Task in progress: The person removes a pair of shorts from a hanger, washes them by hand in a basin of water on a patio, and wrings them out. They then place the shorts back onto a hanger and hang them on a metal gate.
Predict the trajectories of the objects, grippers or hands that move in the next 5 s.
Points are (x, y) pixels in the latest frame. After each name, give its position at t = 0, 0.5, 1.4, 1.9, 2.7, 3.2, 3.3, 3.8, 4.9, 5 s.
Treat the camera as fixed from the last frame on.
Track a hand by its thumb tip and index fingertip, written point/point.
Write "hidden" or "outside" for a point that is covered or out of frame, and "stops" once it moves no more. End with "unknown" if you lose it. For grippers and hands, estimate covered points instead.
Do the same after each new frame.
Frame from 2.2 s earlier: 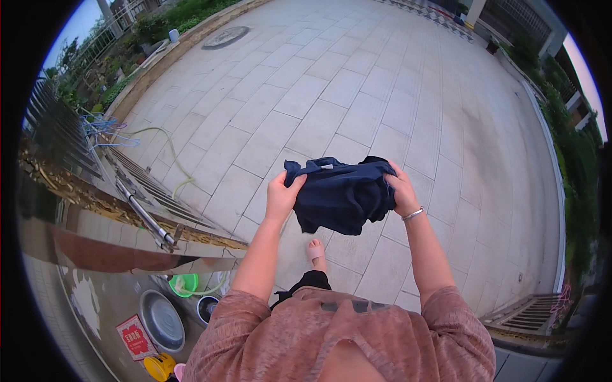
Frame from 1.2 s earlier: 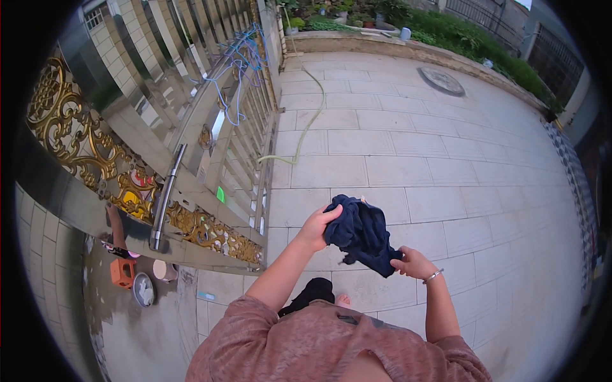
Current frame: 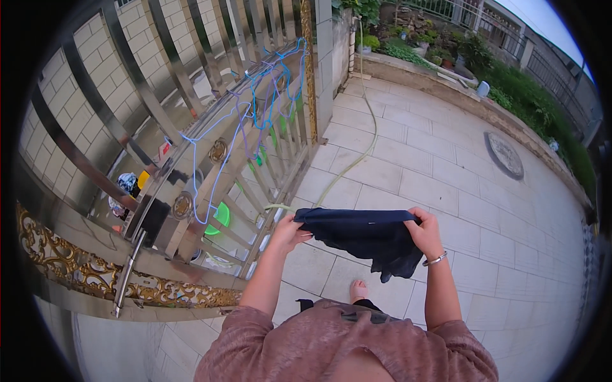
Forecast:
navy blue T-shirt: (361, 237) (362, 179) (333, 136) (318, 147) (323, 155) (319, 162) (320, 163) (322, 176) (384, 298) (401, 317)
purple wire hanger: (275, 97) (275, 97) (275, 97) (269, 100) (265, 88) (257, 84) (255, 83) (284, 117) (359, 271) (365, 289)
left hand: (305, 219)/(305, 219) (308, 181)/(307, 180) (295, 138)/(290, 136) (303, 141)/(297, 140) (309, 162)/(297, 158) (304, 168)/(292, 163) (304, 170)/(293, 166) (302, 191)/(285, 191) (381, 278)/(366, 282) (394, 298)/(386, 308)
right hand: (406, 219)/(406, 217) (408, 162)/(405, 162) (349, 113)/(345, 115) (270, 71)/(268, 69) (258, 61)/(262, 62) (255, 52)/(263, 52) (258, 52)/(266, 51) (299, 78)/(298, 81) (384, 273)/(373, 283) (387, 294)/(385, 296)

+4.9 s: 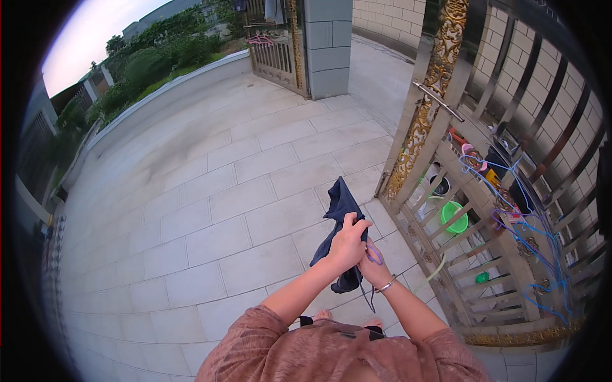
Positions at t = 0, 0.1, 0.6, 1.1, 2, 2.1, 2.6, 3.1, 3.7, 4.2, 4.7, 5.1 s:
navy blue T-shirt: (342, 229) (318, 224) (283, 156) (263, 118) (230, 109) (221, 98) (227, 86) (216, 72) (221, 64) (227, 56) (223, 52) (225, 45)
purple wire hanger: (363, 256) (344, 247) (291, 166) (267, 107) (232, 88) (232, 86) (232, 69) (222, 64) (225, 57) (229, 49) (225, 45) (228, 36)
left hand: (358, 241)/(367, 225) (335, 234)/(340, 216) (279, 201)/(272, 196) (264, 181)/(265, 180) (207, 118)/(208, 119) (210, 116)/(211, 117) (194, 101)/(193, 102) (209, 72)/(211, 71) (213, 63)/(214, 63) (220, 53)/(216, 55) (213, 45)/(210, 48) (218, 38)/(214, 41)
right hand: (360, 245)/(359, 235) (346, 230)/(343, 231) (291, 140)/(292, 141) (264, 86)/(267, 87) (228, 83)/(230, 86) (228, 82)/(230, 85) (232, 61)/(234, 67) (218, 56)/(221, 60) (221, 50)/(224, 54) (226, 42)/(227, 44) (246, 43)/(247, 46) (241, 40)/(241, 32)

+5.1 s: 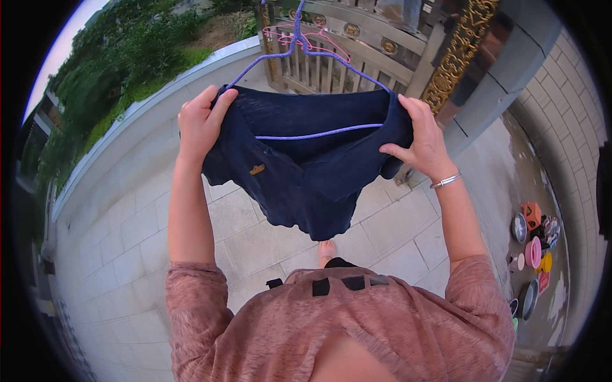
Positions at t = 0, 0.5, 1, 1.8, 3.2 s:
navy blue T-shirt: (304, 162) (297, 70) (273, 13) outside outside
purple wire hanger: (304, 86) (290, 32) outside outside outside
left hand: (234, 90)/(215, 108) (239, 41)/(225, 52) outside outside outside
right hand: (392, 139)/(402, 96) (371, 69)/(366, 37) outside outside outside

